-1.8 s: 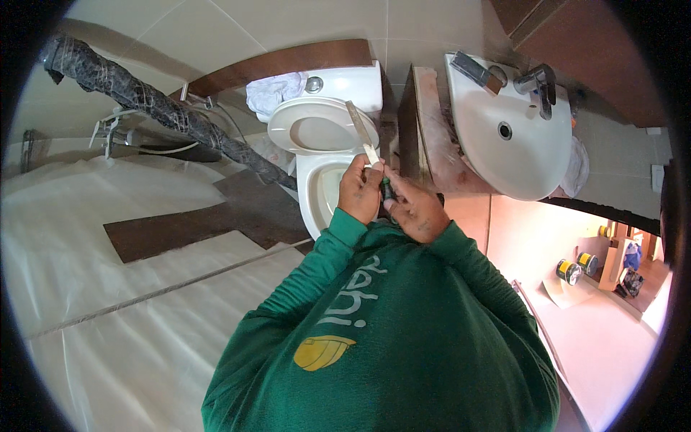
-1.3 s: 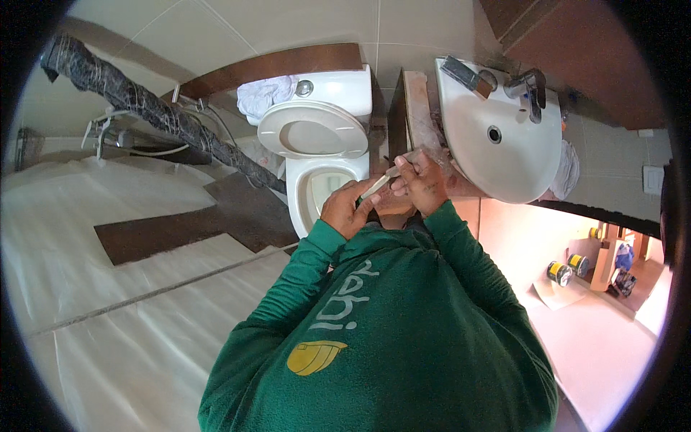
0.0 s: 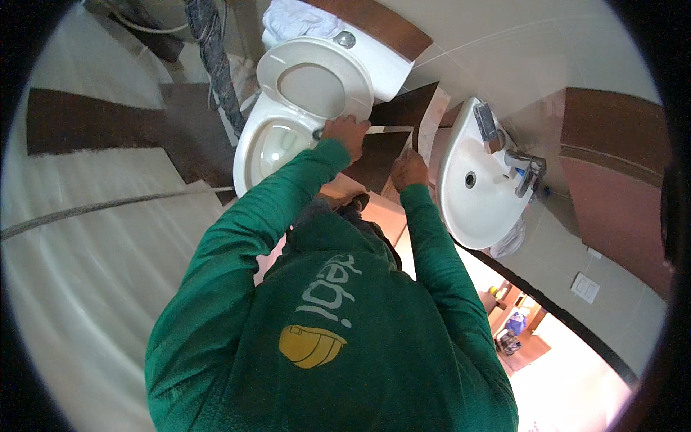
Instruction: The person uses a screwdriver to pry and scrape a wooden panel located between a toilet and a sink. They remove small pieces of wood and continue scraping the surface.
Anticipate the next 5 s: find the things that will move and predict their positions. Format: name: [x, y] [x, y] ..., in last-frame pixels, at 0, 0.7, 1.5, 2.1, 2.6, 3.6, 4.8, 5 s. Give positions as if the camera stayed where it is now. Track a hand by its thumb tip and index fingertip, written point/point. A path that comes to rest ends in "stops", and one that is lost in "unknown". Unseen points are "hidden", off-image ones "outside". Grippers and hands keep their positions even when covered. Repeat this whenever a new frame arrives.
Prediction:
green-handled flat metal scraping tool: [365, 131] [388, 153] [403, 146] [403, 152] [401, 153] [401, 150] [393, 150] [397, 155]
thin brown veneer strip: [409, 143] [413, 141] [412, 141] [415, 152] [412, 155] stops
left hand: [358, 143]/[363, 126] [396, 162]/[381, 156] [399, 133]/[388, 117] [401, 118]/[398, 114] [404, 118]/[400, 117] [402, 114]/[402, 111] [390, 110]/[390, 109] [398, 117]/[395, 116]
right hand: [399, 160]/[406, 156] [399, 175]/[404, 168] [403, 189]/[420, 167] [397, 186]/[412, 164] [397, 184]/[413, 164] [395, 183]/[410, 164] [390, 190]/[408, 170] [390, 193]/[410, 174]

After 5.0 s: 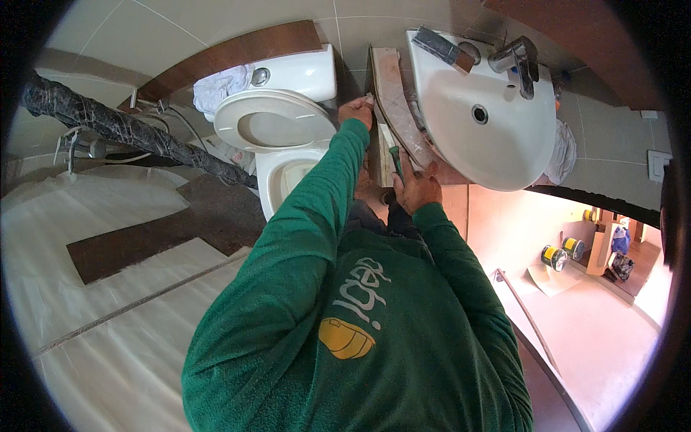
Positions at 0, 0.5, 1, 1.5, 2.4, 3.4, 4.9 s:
green-handled flat metal scraping tool: [388, 136] [374, 138] [358, 125] [328, 112] [357, 106] [372, 113] [350, 87]
thin brown veneer strip: [394, 132] [381, 132] [390, 135] [392, 128] [385, 121] [393, 128] [392, 125]
left hand: [370, 101]/[368, 101] [373, 125]/[368, 111] [362, 132]/[362, 113] [350, 123]/[359, 117] [367, 135]/[373, 135] [375, 104]/[373, 111] [355, 84]/[354, 85]
right hand: [397, 178]/[404, 148] [377, 180]/[392, 155] [387, 177]/[400, 157] [389, 165]/[400, 148] [379, 156]/[388, 147] [396, 157]/[402, 145] [394, 154]/[395, 148]

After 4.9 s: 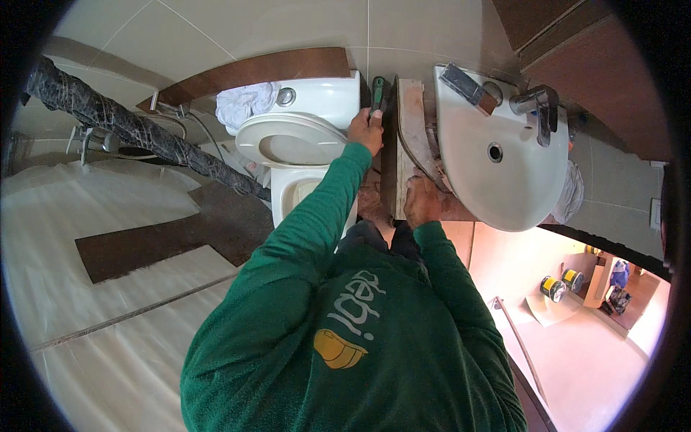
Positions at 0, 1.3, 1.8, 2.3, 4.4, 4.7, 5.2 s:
green-handled flat metal scraping tool: [376, 116] [364, 171] [364, 171] [383, 159] [385, 152] [393, 130] [388, 112]
left hand: [382, 114]/[380, 113] [370, 177]/[365, 164] [376, 171]/[369, 172] [398, 154]/[388, 158] [391, 151]/[382, 144] [397, 131]/[390, 125] [392, 115]/[387, 109]
right hand: [411, 186]/[412, 181] [409, 190]/[412, 183] [410, 190]/[413, 182] [411, 189]/[414, 181] [416, 162]/[418, 159] [402, 123]/[410, 120] [380, 102]/[385, 77]

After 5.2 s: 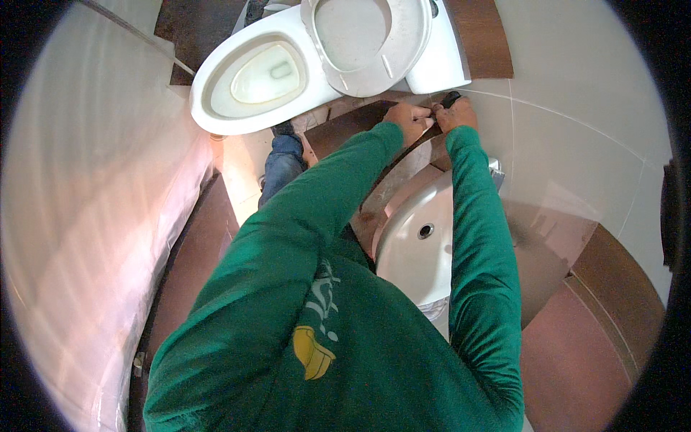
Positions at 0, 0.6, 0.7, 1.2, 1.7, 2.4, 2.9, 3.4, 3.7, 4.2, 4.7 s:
green-handled flat metal scraping tool: [425, 117] [419, 125] [419, 125] [423, 124] [424, 127] [424, 126] [425, 126] [425, 126] [428, 124] [442, 135] [340, 146]
left hand: [429, 124]/[429, 115] [395, 145]/[395, 136] [396, 141]/[397, 133] [393, 149]/[399, 142] [395, 154]/[401, 147] [402, 153]/[401, 135] [401, 157]/[404, 143] [400, 155]/[401, 142] [400, 154]/[398, 141] [358, 144]/[358, 138] [344, 186]/[344, 158]
right hand: [433, 106]/[458, 104] [433, 104]/[446, 112] [434, 102]/[444, 110] [436, 98]/[451, 105] [438, 105]/[444, 106] [434, 101]/[439, 103] [438, 100]/[442, 107] [441, 92]/[442, 102] [444, 100]/[444, 110] [460, 105]/[455, 118] [329, 147]/[346, 136]

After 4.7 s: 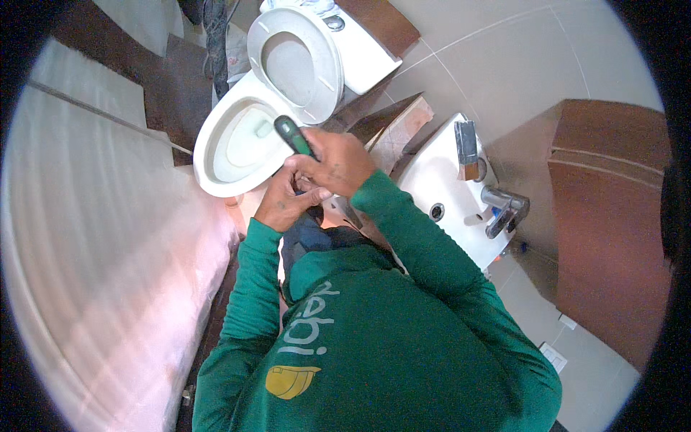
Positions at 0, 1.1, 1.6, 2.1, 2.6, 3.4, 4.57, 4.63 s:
green-handled flat metal scraping tool: [307, 157] [321, 122] [327, 123] [332, 117] [333, 118] [330, 118] [344, 118] [344, 118]
thin brown veneer strip: [380, 134] [378, 143] [384, 158] [381, 156] [378, 154] [378, 156] [392, 176] [392, 176]
left hand: [324, 187]/[317, 167] [324, 117]/[322, 116] [331, 119]/[329, 117] [330, 110]/[333, 113] [342, 116]/[339, 116] [313, 122]/[312, 104] [333, 121]/[324, 103] [334, 121]/[324, 103]
right hand: [294, 159]/[308, 147] [353, 162]/[372, 148] [383, 175]/[391, 168] [357, 158]/[366, 149] [339, 162]/[370, 143] [344, 171]/[373, 143] [343, 157]/[377, 145] [345, 158]/[378, 143]

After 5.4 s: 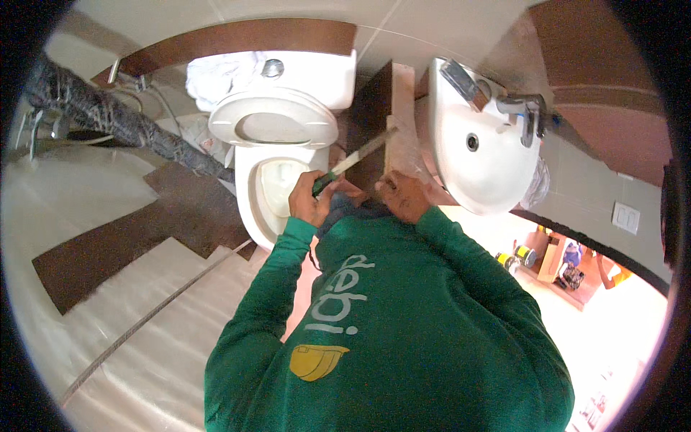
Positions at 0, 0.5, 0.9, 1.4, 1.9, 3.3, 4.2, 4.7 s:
green-handled flat metal scraping tool: [343, 166] [393, 155] [400, 155] [395, 152] [393, 149] [392, 149] [390, 136] [373, 153]
left hand: [332, 183]/[321, 174] [393, 197]/[389, 171] [364, 132]/[362, 122] [375, 116]/[373, 114] [372, 109]/[373, 108] [371, 110]/[370, 112] [357, 100]/[361, 99] [371, 124]/[369, 108]
right hand: [377, 188]/[383, 178] [381, 184]/[385, 162] [407, 180]/[411, 160] [399, 172]/[406, 151] [397, 172]/[401, 151] [402, 178]/[410, 160] [411, 180]/[414, 156] [370, 202]/[387, 169]

